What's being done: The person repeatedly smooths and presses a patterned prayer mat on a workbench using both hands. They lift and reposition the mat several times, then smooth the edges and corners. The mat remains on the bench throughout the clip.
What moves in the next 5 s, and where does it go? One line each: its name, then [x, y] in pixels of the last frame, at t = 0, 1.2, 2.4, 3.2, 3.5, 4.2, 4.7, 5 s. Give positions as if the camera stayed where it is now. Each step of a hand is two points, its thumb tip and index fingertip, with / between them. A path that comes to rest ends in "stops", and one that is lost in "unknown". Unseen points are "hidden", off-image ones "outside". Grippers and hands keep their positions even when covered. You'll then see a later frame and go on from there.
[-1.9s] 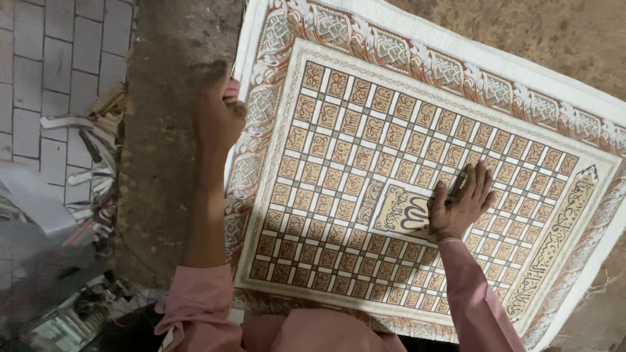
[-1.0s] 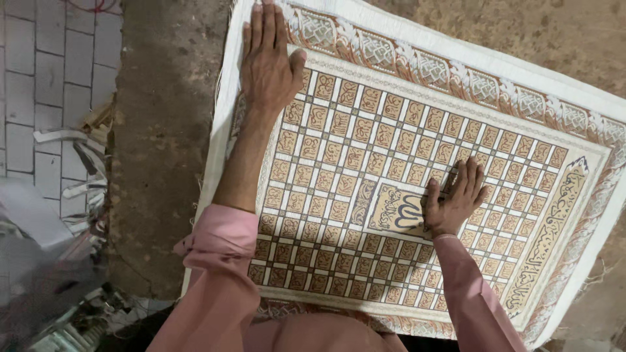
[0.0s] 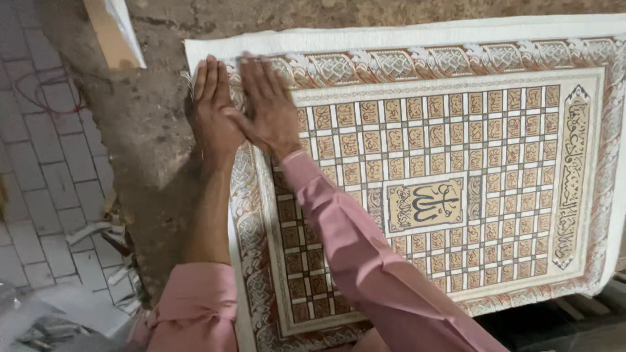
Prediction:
left hand: [230, 88]/[220, 66] [367, 93]/[333, 65] [358, 94]/[322, 63] [395, 118]/[370, 81] [421, 108]/[389, 69] [446, 113]/[440, 69] [478, 95]/[459, 61] [467, 85]/[432, 51]
right hand: [219, 111]/[239, 60] [390, 92]/[394, 64] [397, 96]/[405, 60] [439, 88]/[449, 57] [457, 104]/[472, 66] [475, 102]/[480, 71] [494, 102]/[504, 71] [500, 99]/[511, 67]

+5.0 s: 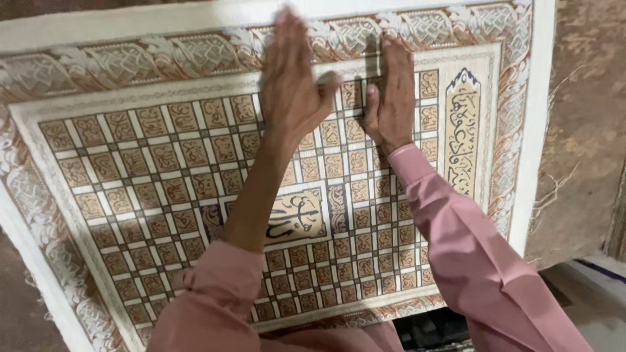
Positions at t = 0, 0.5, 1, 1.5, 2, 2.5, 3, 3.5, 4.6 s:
left hand: [337, 68]/[296, 24] [390, 75]/[373, 29] [323, 76]/[271, 43] [364, 82]/[350, 40] [381, 71]/[354, 28] [352, 81]/[312, 39] [391, 87]/[367, 30] [455, 72]/[434, 26] [431, 68]/[396, 16]
right hand: [374, 85]/[388, 42] [394, 87]/[418, 44] [375, 80]/[388, 35] [382, 79]/[399, 36] [383, 84]/[396, 44] [397, 83]/[419, 41] [409, 75]/[422, 47] [455, 87]/[470, 59] [488, 96]/[499, 62]

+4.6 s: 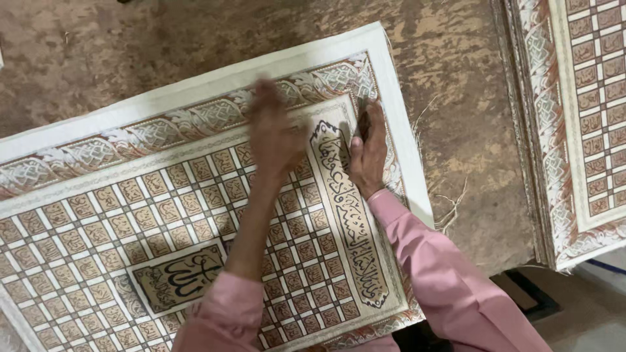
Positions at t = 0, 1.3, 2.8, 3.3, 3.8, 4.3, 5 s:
patterned prayer mat with white border: [191, 259] [191, 259] [228, 231] [218, 223] [219, 223] [234, 228] [221, 234]
left hand: [309, 120]/[271, 83] [367, 84]/[367, 50] [350, 65]/[372, 51] [347, 62]/[364, 54] [355, 63]/[364, 55] [355, 64]/[346, 21] [376, 89]/[380, 50]
right hand: [357, 138]/[371, 103] [375, 138]/[389, 108] [350, 92]/[380, 82] [358, 87]/[378, 80] [370, 95]/[376, 89] [375, 76]/[386, 75] [389, 73]/[399, 71]

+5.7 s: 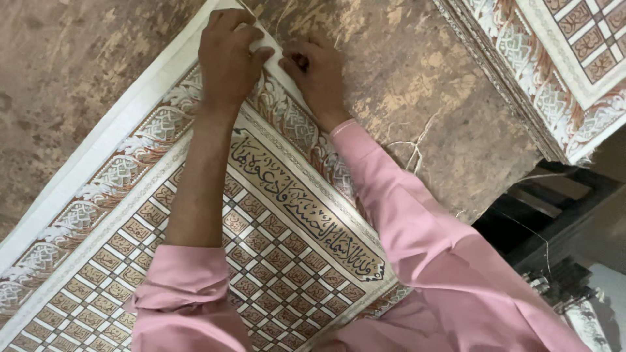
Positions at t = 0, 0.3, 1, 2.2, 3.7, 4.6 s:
patterned prayer mat with white border: [225, 269] [216, 275] [212, 265] [217, 281] [210, 271] [230, 294]
left hand: [267, 54]/[260, 39] [277, 68]/[267, 53] [266, 75]/[272, 57] [241, 27]/outside unknown
right hand: [283, 64]/[290, 55] [305, 89]/[315, 81] [280, 89]/[303, 79] [291, 68]/[304, 58] [280, 69]/[296, 61] [396, 195]/[408, 193]

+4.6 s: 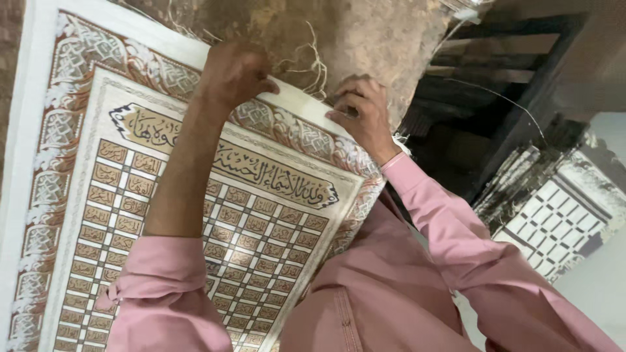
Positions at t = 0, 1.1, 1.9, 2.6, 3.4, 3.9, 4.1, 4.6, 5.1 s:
patterned prayer mat with white border: [201, 264] [182, 255] [177, 250] [176, 260] [183, 265] [181, 273] [181, 273] [181, 273] [189, 253]
left hand: [276, 89]/[263, 77] [328, 107]/[327, 82] [309, 105]/[308, 92] [321, 115]/[321, 103] [363, 136]/[315, 109] [268, 186]/[236, 173] [269, 187]/[238, 173] [246, 249]/[213, 247] [256, 249]/[222, 252]
right hand: [328, 118]/[336, 110] [353, 138]/[367, 113] [320, 118]/[333, 117] [326, 116]/[339, 116] [342, 101]/[352, 92] [293, 182]/[286, 140] [341, 150]/[347, 102] [306, 247]/[284, 207] [362, 116]/[393, 68]

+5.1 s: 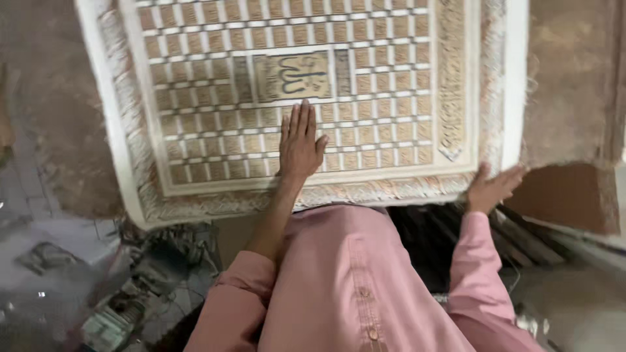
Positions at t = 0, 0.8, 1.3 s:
left hand: [325, 136]/[307, 108] [186, 194]/[153, 191] [193, 200]/[180, 207]
right hand: [486, 155]/[527, 157] [474, 158]/[503, 135] [417, 93]/[423, 78]

